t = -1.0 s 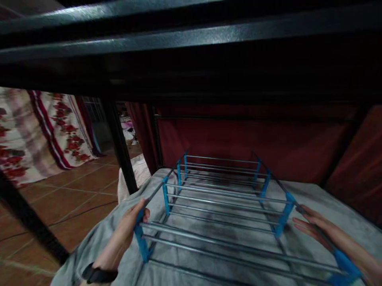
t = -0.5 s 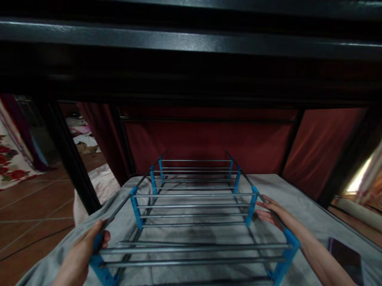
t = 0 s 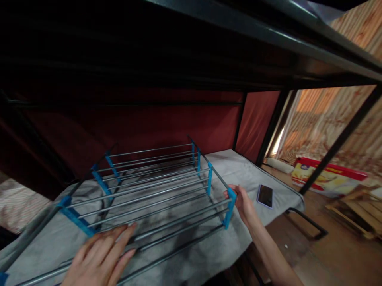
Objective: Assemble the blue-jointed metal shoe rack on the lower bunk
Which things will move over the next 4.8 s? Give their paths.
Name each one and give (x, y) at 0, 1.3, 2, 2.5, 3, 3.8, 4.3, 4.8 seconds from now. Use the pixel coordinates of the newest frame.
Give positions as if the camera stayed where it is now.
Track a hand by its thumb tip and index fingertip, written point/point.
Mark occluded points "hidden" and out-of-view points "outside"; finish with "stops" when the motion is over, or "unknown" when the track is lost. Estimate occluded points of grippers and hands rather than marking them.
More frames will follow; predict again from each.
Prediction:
metal shoe rack with blue joints: (160, 195) (160, 212) (164, 205) (162, 203) (162, 203) (162, 203) (163, 203) (162, 200)
right hand: (239, 186)/(229, 188) (191, 264)/(183, 253) (170, 240)/(166, 236) (165, 257)/(161, 252) (161, 272)/(159, 270) (162, 272)/(158, 271) (161, 274)/(155, 271) (167, 276)/(155, 272)

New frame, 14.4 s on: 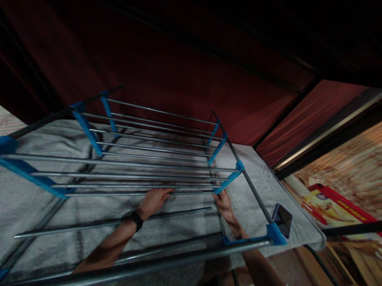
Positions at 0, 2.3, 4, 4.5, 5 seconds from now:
metal shoe rack with blue joints: (152, 175) (161, 176) (156, 174) (155, 172) (156, 178)
left hand: (169, 194)/(174, 192) (64, 201)/(67, 196) unknown
right hand: (215, 194)/(214, 188) (213, 196)/(213, 193) (213, 195)/(213, 192) (249, 224)/(244, 221) (290, 237)/(265, 224)

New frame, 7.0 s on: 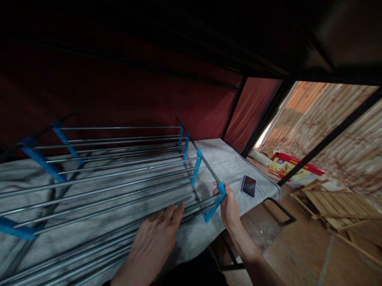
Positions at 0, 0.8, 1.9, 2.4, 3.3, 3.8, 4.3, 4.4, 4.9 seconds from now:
metal shoe rack with blue joints: (128, 184) (131, 183) (114, 202) (122, 190) (128, 188) stops
left hand: (164, 222)/(183, 207) (173, 218)/(184, 214) (164, 241)/(166, 229) (143, 245)/(158, 229) (141, 270)/(161, 247) (146, 250)/(153, 240) (153, 246)/(159, 236) (164, 240)/(169, 231) (182, 226)/(192, 221)

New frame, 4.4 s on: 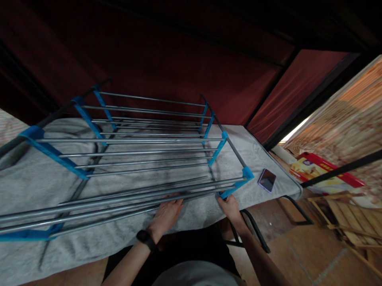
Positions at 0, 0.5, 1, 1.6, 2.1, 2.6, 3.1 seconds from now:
left hand: (181, 205)/(185, 200) (197, 198)/(206, 197) unknown

